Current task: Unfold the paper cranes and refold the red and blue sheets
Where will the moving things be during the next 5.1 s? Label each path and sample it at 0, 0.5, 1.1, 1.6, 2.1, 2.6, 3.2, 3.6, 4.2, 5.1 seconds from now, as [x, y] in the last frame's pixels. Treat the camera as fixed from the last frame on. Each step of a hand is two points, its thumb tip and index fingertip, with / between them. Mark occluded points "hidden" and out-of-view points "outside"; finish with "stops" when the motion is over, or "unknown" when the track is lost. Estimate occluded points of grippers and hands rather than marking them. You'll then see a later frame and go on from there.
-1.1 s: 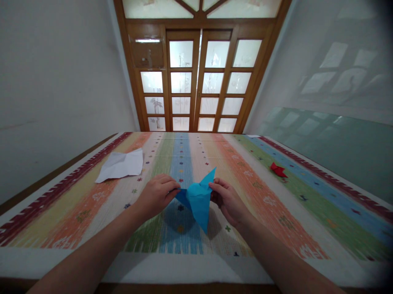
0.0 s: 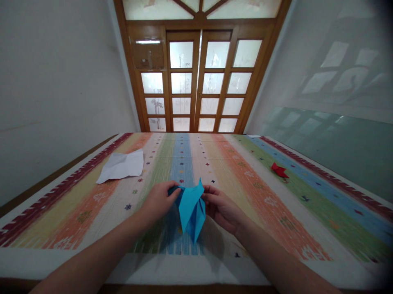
blue origami paper: [192, 206] [195, 204] [190, 199] [190, 199] [192, 187] [187, 184] [189, 184] [191, 188] stops
left hand: [181, 189]/[182, 190] [186, 209]/[196, 189] [181, 197]/[192, 184] [180, 196]/[188, 180] [183, 197]/[187, 181] [181, 191]/[179, 186] [183, 188]/[179, 181] [183, 189]/[182, 184] [190, 197]/[186, 190] [183, 189]/[180, 193]
right hand: [200, 194]/[199, 190] [204, 189]/[204, 184] [196, 198]/[197, 178] [196, 199]/[195, 179] [201, 202]/[198, 178] [197, 203]/[196, 179] [202, 196]/[200, 175] [201, 192]/[201, 192] [199, 195]/[202, 199] [202, 191]/[203, 194]

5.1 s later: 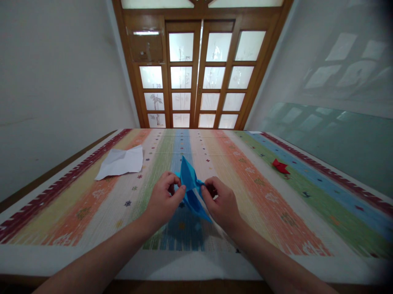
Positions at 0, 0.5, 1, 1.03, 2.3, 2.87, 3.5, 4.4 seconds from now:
left hand: [184, 186]/[180, 190] [181, 180]/[177, 185] [174, 176]/[171, 180] [174, 176]/[170, 179] [171, 174]/[170, 171] [181, 180]/[178, 174] [181, 182]/[180, 177] [179, 182]/[177, 169]
right hand: [202, 188]/[204, 191] [201, 192]/[202, 189] [212, 179]/[221, 164] [212, 178]/[218, 165] [218, 174]/[218, 166] [206, 189]/[209, 169] [206, 196]/[197, 187] [223, 186]/[215, 182]

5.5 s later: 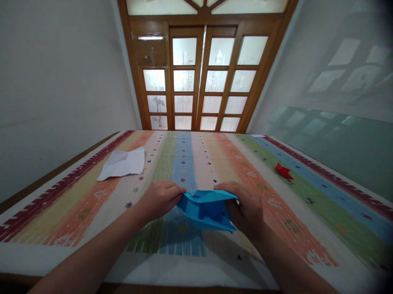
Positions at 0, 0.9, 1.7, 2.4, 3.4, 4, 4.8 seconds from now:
blue origami paper: [206, 208] [205, 198] [204, 197] [211, 188] [197, 181] [194, 177] [201, 177]
left hand: [182, 195]/[185, 193] [174, 181]/[177, 180] [195, 211]/[198, 211] [185, 212]/[186, 214] [182, 199]/[186, 202] [186, 197]/[187, 200] [181, 196]/[187, 194]
right hand: [224, 196]/[216, 192] [220, 178]/[221, 189] [215, 182]/[218, 193] [229, 171]/[225, 179] [209, 194]/[205, 181] [209, 191]/[206, 177] [221, 187]/[218, 175]

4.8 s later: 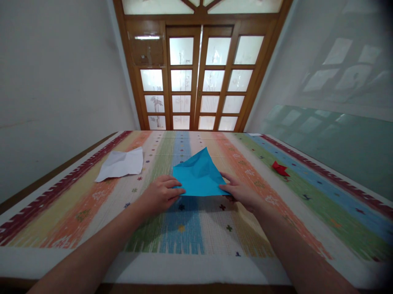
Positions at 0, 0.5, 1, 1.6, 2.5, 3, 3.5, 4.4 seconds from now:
blue origami paper: [199, 176] [195, 190] [204, 202] [205, 205] [137, 152] [130, 155] [122, 158] [122, 158]
red paper crane: [280, 169] [280, 169] [280, 169] [280, 169] [280, 169] [280, 169] [261, 173] [193, 186]
left hand: [180, 195]/[186, 193] [183, 208]/[192, 209] [182, 223]/[191, 229] [186, 227]/[186, 225] [121, 166]/[132, 161] unknown
right hand: [219, 186]/[217, 174] [214, 188]/[204, 176] [200, 200]/[194, 188] [208, 188]/[210, 176] [251, 173]/[246, 163] [274, 163]/[277, 158] unknown

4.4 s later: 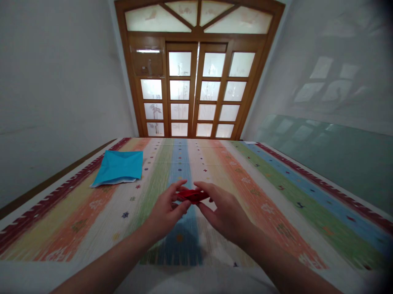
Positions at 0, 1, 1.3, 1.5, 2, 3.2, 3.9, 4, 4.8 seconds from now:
red paper crane: [192, 195] [190, 202] [191, 204] [191, 204] [191, 204] [190, 203] [188, 198] stops
left hand: [190, 200]/[187, 183] [186, 207]/[188, 195] [185, 207]/[190, 205] [184, 207]/[189, 205] [183, 205]/[186, 206] [184, 199]/[183, 203] [183, 196]/[180, 198] stops
right hand: [201, 202]/[194, 185] [196, 207]/[194, 198] [193, 208]/[192, 204] [192, 209]/[191, 205] [194, 202]/[189, 204] [193, 206]/[191, 198] [192, 202]/[191, 190] [191, 203]/[192, 188] [189, 203]/[193, 185]

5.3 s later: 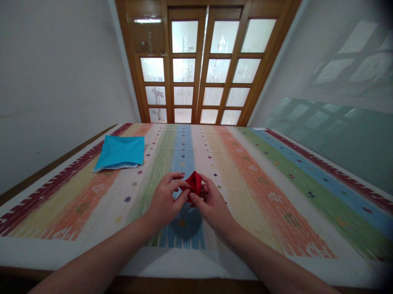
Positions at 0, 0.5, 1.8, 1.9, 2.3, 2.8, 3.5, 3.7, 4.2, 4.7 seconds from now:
red paper crane: [193, 184] [194, 186] [196, 195] [197, 195] [195, 195] [193, 194] [193, 197] [193, 197] [193, 199] [196, 186]
left hand: [187, 190]/[190, 189] [189, 191]/[192, 191] [194, 195]/[192, 200] [193, 195]/[191, 200] [191, 192]/[189, 196] [190, 191]/[187, 195] [190, 195]/[188, 199] [191, 194]/[188, 197] [192, 194]/[188, 198] [191, 189]/[188, 190]
right hand: [191, 194]/[194, 176] [190, 197]/[191, 180] [191, 202]/[187, 188] [192, 200]/[188, 188] [195, 194]/[191, 191] [197, 191]/[194, 187] [194, 196]/[193, 191] [195, 193]/[192, 186] [197, 192]/[193, 185] [204, 181]/[204, 180]

